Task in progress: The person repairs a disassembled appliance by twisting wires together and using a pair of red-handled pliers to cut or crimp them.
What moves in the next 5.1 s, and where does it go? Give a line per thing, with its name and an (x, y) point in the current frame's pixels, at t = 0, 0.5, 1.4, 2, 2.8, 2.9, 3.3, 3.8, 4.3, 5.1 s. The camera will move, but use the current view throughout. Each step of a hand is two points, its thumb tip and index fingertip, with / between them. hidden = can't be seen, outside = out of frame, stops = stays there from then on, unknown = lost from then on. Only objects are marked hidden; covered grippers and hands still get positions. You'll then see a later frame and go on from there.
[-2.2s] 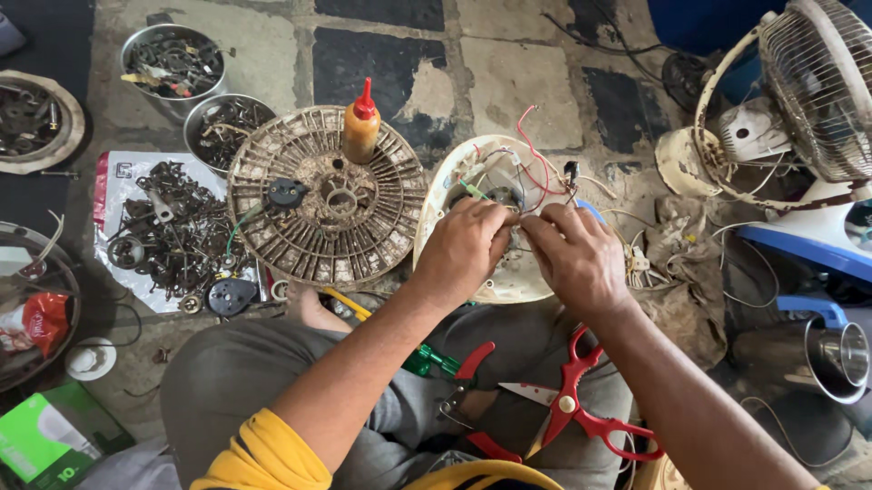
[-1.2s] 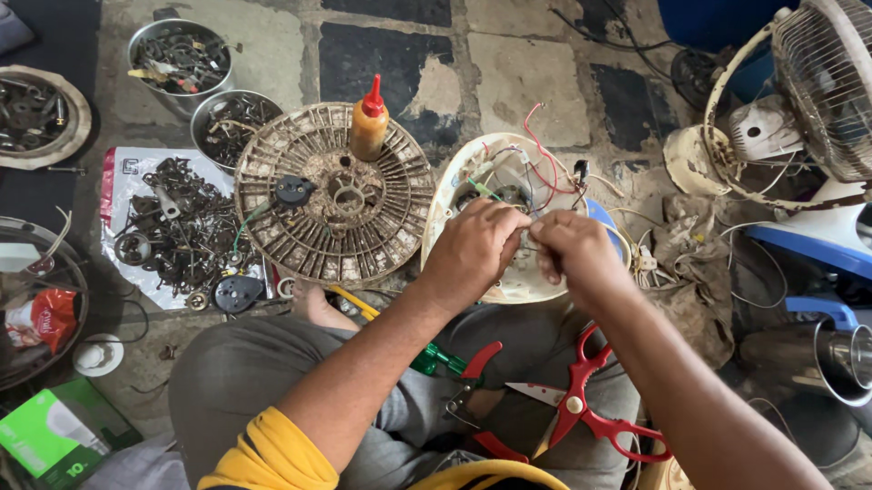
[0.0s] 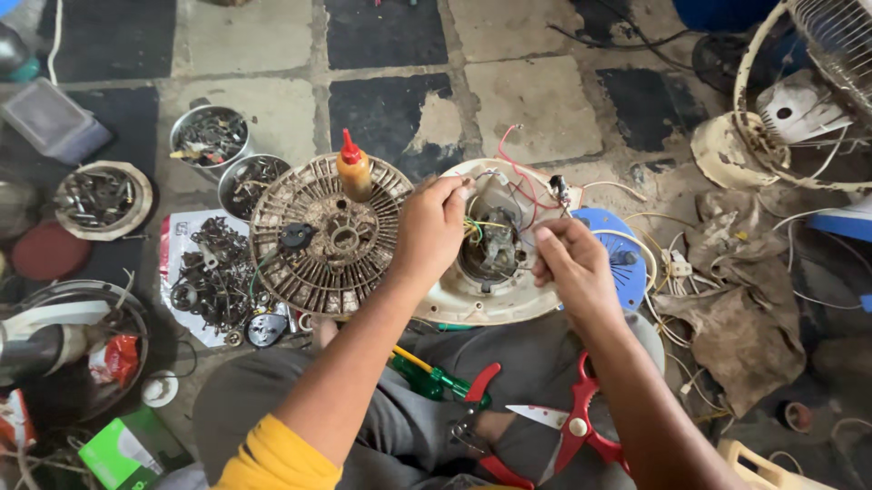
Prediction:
left hand: (460, 193)/(464, 183) (461, 185)/(460, 188) (462, 186)/(457, 188) (465, 186)/(464, 185) (508, 245)/(528, 227) (514, 255)/(529, 231) (477, 205)/(486, 200) (455, 186)/(456, 187) (459, 184)/(455, 184) (468, 186)/(468, 182)
right hand: (541, 233)/(534, 234) (563, 248)/(557, 247) (559, 250)/(555, 251) (562, 246)/(558, 249) (507, 233)/(499, 239) (507, 235)/(500, 242) (530, 215)/(525, 221) (568, 215)/(570, 212) stops

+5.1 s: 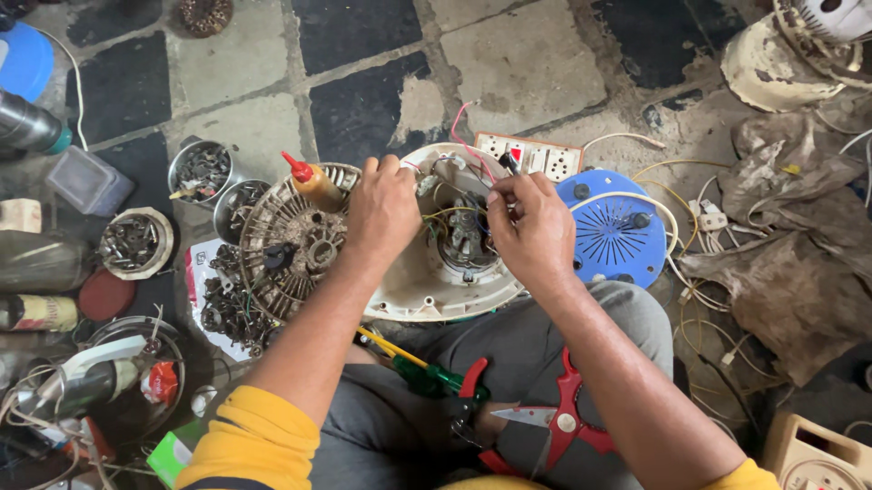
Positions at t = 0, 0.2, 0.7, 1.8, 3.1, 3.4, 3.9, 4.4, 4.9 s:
teal-handled needle-nose pliers: hidden hidden (461, 323) (461, 323) hidden hidden (463, 328) (594, 371) (588, 381)
left hand: (405, 188)/(407, 184) (407, 182)/(406, 179) (402, 191)/(405, 187) (403, 166)/(401, 164) (406, 149)/(407, 153) (396, 145)/(408, 151) (409, 156)/(407, 155) (413, 151)/(411, 136) (450, 145)/(451, 141)
right hand: (494, 198)/(498, 194) (497, 198)/(501, 194) (493, 205)/(498, 201) (493, 205)/(497, 198) (463, 313)/(455, 288) (459, 304)/(452, 281) (455, 364)/(448, 344) (640, 430)/(642, 401) (625, 450)/(620, 402)

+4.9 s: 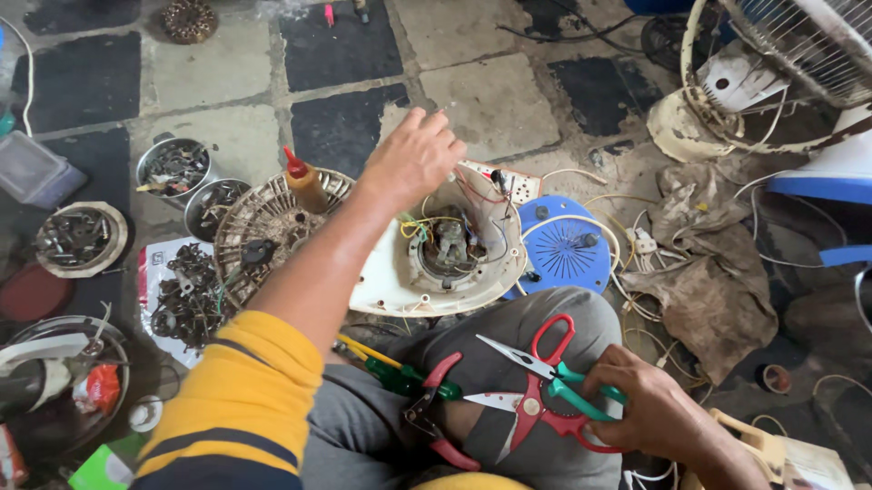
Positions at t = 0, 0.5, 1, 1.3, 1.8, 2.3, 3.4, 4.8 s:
teal-handled needle-nose pliers: (555, 374) (556, 370) (557, 369) (561, 368) (559, 365) (562, 367) (465, 438) (428, 449)
left hand: (446, 159)/(447, 156) (411, 154)/(405, 154) (379, 137)/(393, 124) (380, 142)/(390, 111) (390, 148)/(397, 113) (395, 157)/(400, 125) (410, 174)/(406, 172) (426, 186)/(400, 156)
right hand: (588, 432)/(583, 390) (590, 429)/(588, 388) (589, 425)/(590, 386) (591, 426)/(593, 388) (590, 423)/(592, 386) (591, 426)/(595, 388) (511, 478)/(504, 451) (446, 398)/(432, 371)

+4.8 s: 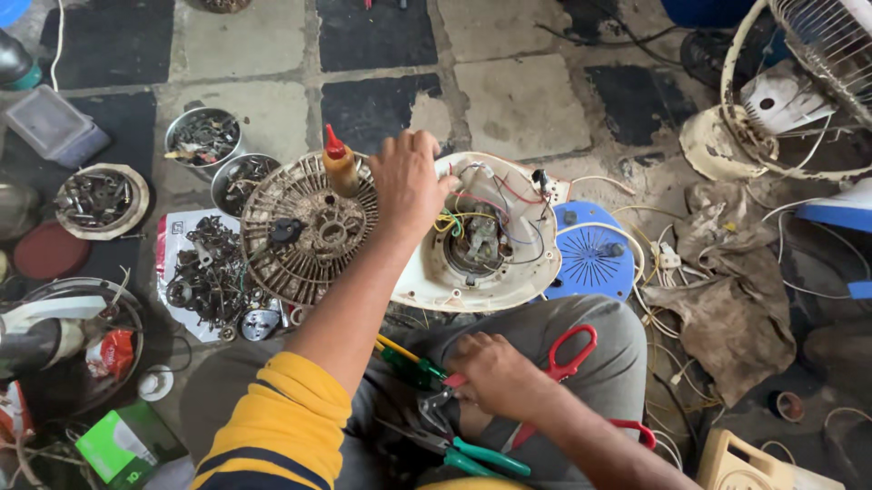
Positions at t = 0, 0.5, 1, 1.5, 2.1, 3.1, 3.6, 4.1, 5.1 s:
red-handled wire cutter pliers: (447, 391) (583, 214) (557, 198) (489, 167) (484, 169) (480, 174) stops
left hand: (457, 182)/(435, 149) (543, 228)/(546, 200) (503, 245)/(512, 216) (426, 161)/(439, 157) (438, 165)/(438, 161) (440, 164)/(440, 160) (440, 166)/(440, 162) (436, 169)/(433, 159) (444, 181)/(435, 183)
right hand: (462, 395)/(449, 367) (621, 246)/(623, 222) (534, 224)/(548, 172) (513, 186)/(486, 133) (507, 190)/(481, 136) (496, 196)/(478, 148) (493, 198)/(478, 153) (494, 200)/(478, 154) (495, 208)/(481, 161)

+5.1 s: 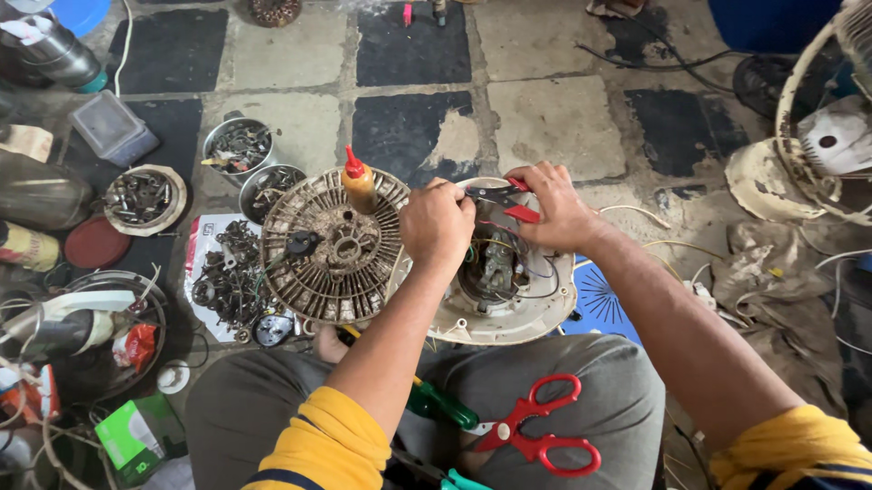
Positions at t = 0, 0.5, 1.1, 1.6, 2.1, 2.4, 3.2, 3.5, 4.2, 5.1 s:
red-handled wire cutter pliers: (507, 197) (585, 179) (512, 188) (512, 189) (514, 192) (516, 193) (650, 199) (684, 242) (756, 267) (707, 265)
left hand: (470, 197)/(462, 198) (478, 196)/(470, 200) (478, 200)/(467, 199) (477, 199)/(464, 194) (475, 198)/(466, 185) (474, 195)/(456, 183) (487, 192)/(480, 190) (475, 184)/(468, 189) (372, 243)/(372, 231) (468, 162)/(481, 149)
right hand: (521, 226)/(510, 178) (568, 203)/(573, 178) (531, 216)/(513, 158) (529, 215)/(510, 161) (527, 212)/(513, 172) (531, 216)/(516, 176) (632, 207)/(641, 179) (672, 251)/(671, 217) (726, 273)/(734, 247) (684, 275)/(688, 242)

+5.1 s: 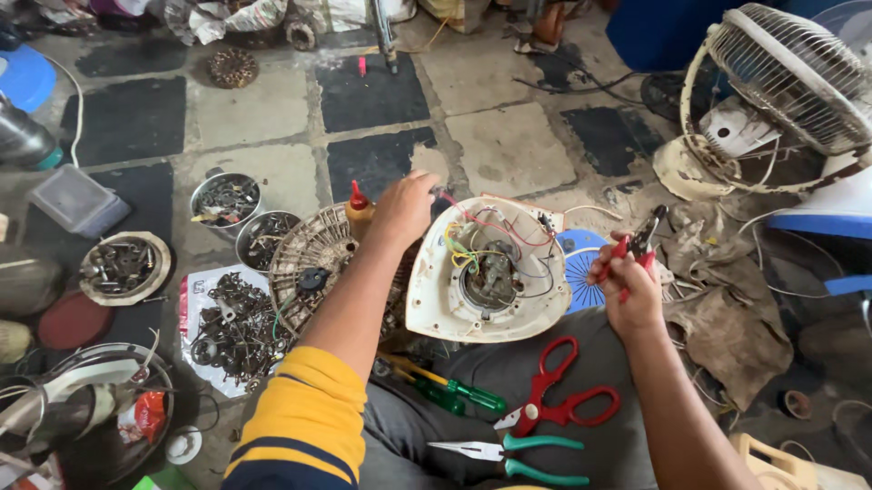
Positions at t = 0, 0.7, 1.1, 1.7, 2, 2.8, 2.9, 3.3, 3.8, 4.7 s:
red-handled wire cutter pliers: (635, 250) (452, 330) (451, 333) (446, 340) (443, 336) (608, 317) (638, 315) (638, 308) (562, 259) (516, 250)
left hand: (429, 193)/(438, 181) (430, 269)/(427, 265) (429, 291)/(428, 286) (416, 298)/(417, 295) (418, 300)/(418, 297) (210, 453)/(204, 436) (235, 391)/(232, 370) (435, 207)/(435, 200) (483, 215)/(485, 207) (489, 230)/(487, 216)
right hand: (620, 261)/(617, 235) (462, 347)/(439, 328) (453, 347)/(440, 339) (452, 356)/(417, 337) (446, 353)/(430, 349) (587, 338)/(595, 300) (616, 323)/(627, 287) (614, 325)/(624, 284) (555, 284)/(582, 221) (513, 277)/(540, 208)

